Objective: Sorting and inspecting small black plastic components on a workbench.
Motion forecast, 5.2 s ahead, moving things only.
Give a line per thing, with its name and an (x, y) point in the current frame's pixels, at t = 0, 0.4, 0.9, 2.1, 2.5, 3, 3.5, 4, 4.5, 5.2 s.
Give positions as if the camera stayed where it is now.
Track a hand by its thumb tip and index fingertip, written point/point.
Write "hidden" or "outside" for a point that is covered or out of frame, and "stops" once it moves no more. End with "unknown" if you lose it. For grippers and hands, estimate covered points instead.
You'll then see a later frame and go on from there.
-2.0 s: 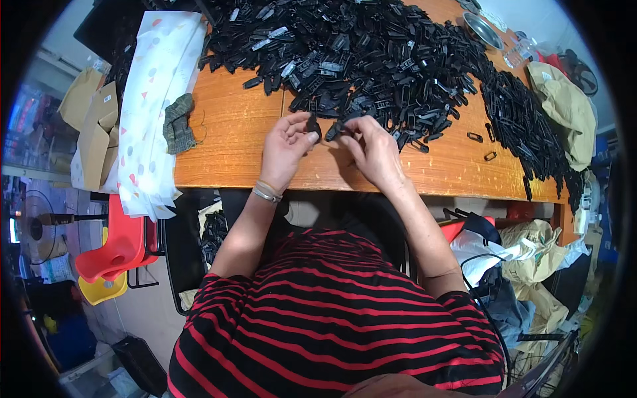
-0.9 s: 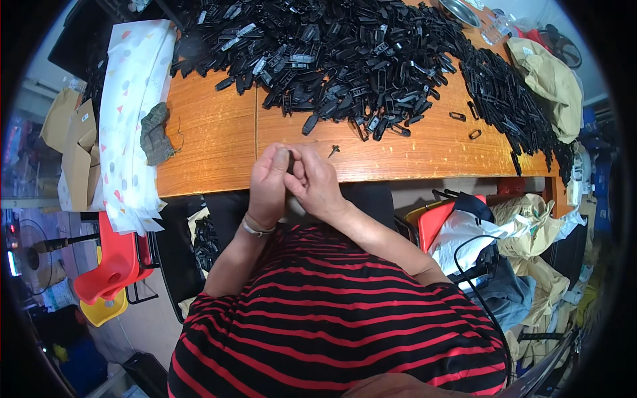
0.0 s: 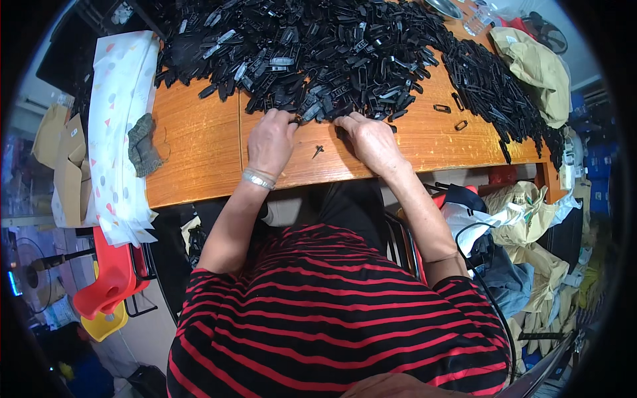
black plastic clip frame: (339, 130) (329, 131) (320, 126) hidden hidden hidden hidden hidden hidden hidden
black plastic clip cover: hidden hidden hidden hidden hidden (323, 114) (312, 113) (310, 119) hidden hidden
black plastic clip frame: hidden hidden hidden hidden (324, 122) (339, 115) (322, 119) (320, 126) hidden hidden
left hand: (293, 123)/(290, 119) (289, 134)/(283, 127) (298, 134)/(297, 123) (258, 161)/(273, 174) (245, 162)/(239, 152) (314, 118)/(309, 109) (310, 123)/(309, 105) (312, 130)/(311, 112) (305, 129)/(316, 135) (217, 179)/(215, 170)
right hand: (349, 132)/(340, 122) (342, 130)/(339, 124) (325, 135)/(326, 127) (271, 186)/(273, 154) (334, 123)/(328, 114) (341, 122)/(342, 109) (322, 126)/(323, 112) (318, 134)/(318, 116) (303, 151)/(309, 124) (370, 131)/(368, 124)

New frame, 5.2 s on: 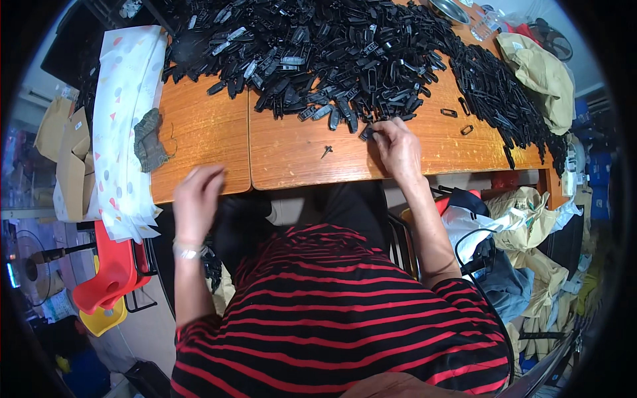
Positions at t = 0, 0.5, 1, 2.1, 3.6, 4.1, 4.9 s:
black plastic clip cover: (366, 132) (344, 144) stops
black plastic clip frame: hidden (398, 131) (392, 133) (330, 138) hidden hidden hidden
black plastic clip frame: hidden hidden hidden hidden (388, 124) (383, 122) (364, 144)
left hand: (222, 178)/(221, 169) (300, 133)/(309, 120) (295, 138)/(302, 128) (315, 141)/(318, 125) (302, 143)/(319, 160) (224, 188)/(217, 184) (342, 151)/(338, 140)
right hand: (375, 133)/(374, 126) (367, 139)/(364, 131) (392, 135)/(393, 125) (333, 143)/(332, 126) (301, 177)/(309, 144) (380, 124)/(389, 119) (364, 152)/(358, 134)

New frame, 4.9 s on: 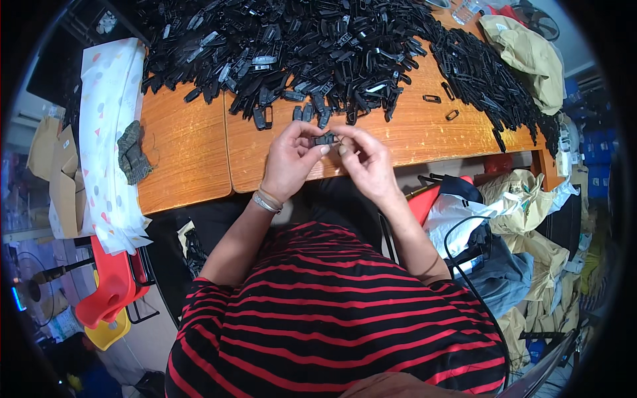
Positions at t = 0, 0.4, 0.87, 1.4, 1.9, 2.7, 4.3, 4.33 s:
black plastic clip cover: (323, 140) (314, 139) (322, 141) (316, 158) hidden hidden hidden hidden
black plastic clip frame: (339, 139) (322, 142) (330, 147) hidden hidden hidden hidden hidden
black plastic clip cover: (297, 114) (297, 114) (297, 114) (297, 114) (297, 114) hidden (318, 138) (317, 137)
black plastic clip frame: hidden hidden hidden hidden hidden (388, 105) (321, 127) (321, 127)
left hand: (322, 148)/(318, 136) (319, 148)/(317, 134) (317, 149)/(319, 133) (309, 148)/(321, 144) (215, 163)/(228, 168) (300, 117)/(300, 109) (318, 144)/(320, 131) (316, 144)/(320, 132)
right hand: (344, 147)/(337, 129) (329, 153)/(327, 133) (328, 154)/(329, 138) (314, 168)/(325, 145) (328, 158)/(332, 141) (383, 105)/(391, 99) (327, 131)/(315, 120) (326, 131)/(316, 121)

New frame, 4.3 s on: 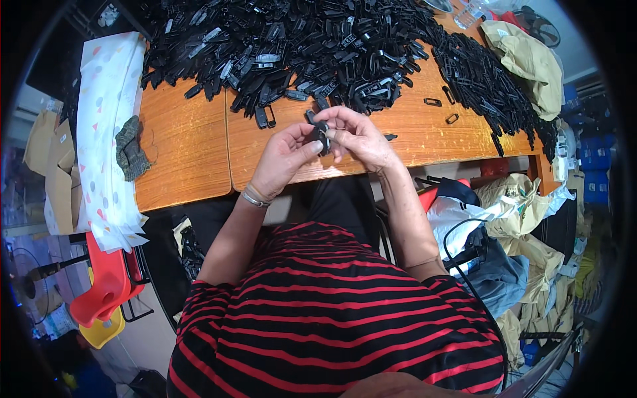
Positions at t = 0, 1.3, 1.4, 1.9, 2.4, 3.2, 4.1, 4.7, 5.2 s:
black plastic clip cover: (320, 137) (309, 132) (308, 133) (308, 139) (303, 141) hidden hidden hidden hidden
black plastic clip frame: (323, 127) (321, 139) (321, 140) (318, 144) (312, 149) hidden hidden hidden hidden
curved black plastic clip part: (390, 136) (390, 136) (390, 136) (390, 136) (390, 136) (385, 139) (338, 130) (330, 141) hidden
black plastic clip cover: hidden (313, 118) (313, 118) (313, 118) (313, 118) (313, 118) (321, 129) (319, 136) (308, 152)
left hand: (319, 144)/(322, 132) (307, 142)/(309, 122) (307, 142)/(310, 122) (309, 144)/(314, 124) (301, 140)/(311, 132) (302, 128)/(310, 122) (321, 132)/(325, 119) (326, 143)/(329, 125) (308, 147)/(320, 158)
right hand: (329, 131)/(318, 120) (314, 147)/(317, 128) (313, 149)/(317, 130) (312, 153)/(316, 134) (313, 150)/(324, 127) (369, 139)/(378, 130) (335, 141)/(340, 125) (326, 152)/(333, 132) (300, 171)/(306, 139)

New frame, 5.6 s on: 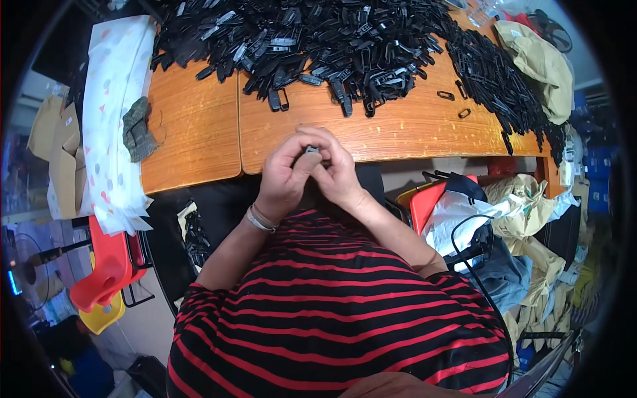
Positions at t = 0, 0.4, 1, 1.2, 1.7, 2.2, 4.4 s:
black plastic clip cover: (312, 150) (325, 157) (319, 164) (318, 163) hidden hidden hidden
black plastic clip frame: hidden hidden hidden hidden hidden (373, 94) (337, 121)
left hand: (318, 153)/(322, 148) (343, 167)/(336, 149) (334, 171)/(328, 151) (335, 173)/(328, 151) (239, 195)/(237, 205) (278, 139)/(275, 133) (329, 120)/(331, 103)
right hand: (301, 161)/(302, 131) (310, 165)/(310, 126) (300, 169)/(297, 135) (303, 168)/(299, 131) (283, 203)/(270, 177) (373, 93)/(379, 87) (331, 128)/(339, 116)

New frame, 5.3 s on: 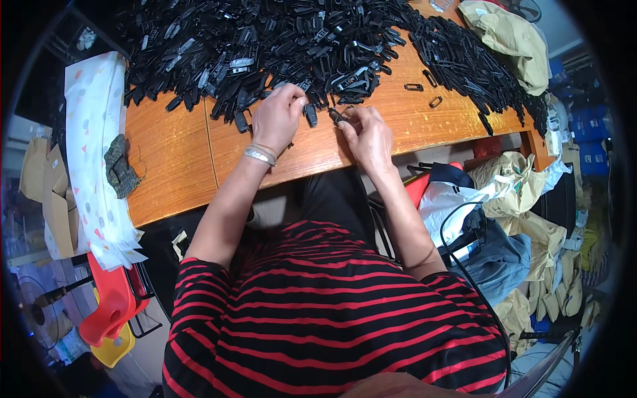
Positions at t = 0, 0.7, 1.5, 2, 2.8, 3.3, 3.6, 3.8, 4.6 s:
black plastic clip cover: (296, 99) (288, 118) (295, 122) (296, 122) hidden hidden hidden hidden hidden
black plastic clip frame: (337, 117) (336, 122) (307, 125) (309, 128) hidden hidden hidden hidden hidden
black plastic clip frame: hidden hidden (348, 111) (348, 111) (348, 111) (348, 114) (354, 114) (359, 114) (323, 126)
left hand: (302, 97)/(300, 95) (297, 121)/(289, 110) (296, 123)/(298, 115) (295, 130)/(294, 115) (285, 144)/(297, 153) (191, 200)/(189, 200) (304, 122)/(289, 123) (318, 112)/(303, 110) (312, 124)/(311, 112)
right hand: (340, 123)/(348, 113) (345, 125)/(347, 116) (310, 136)/(312, 117) (312, 136)/(312, 119) (280, 173)/(283, 139) (347, 115)/(351, 109) (338, 117)/(352, 113) (356, 121)/(364, 109) (324, 133)/(324, 131)

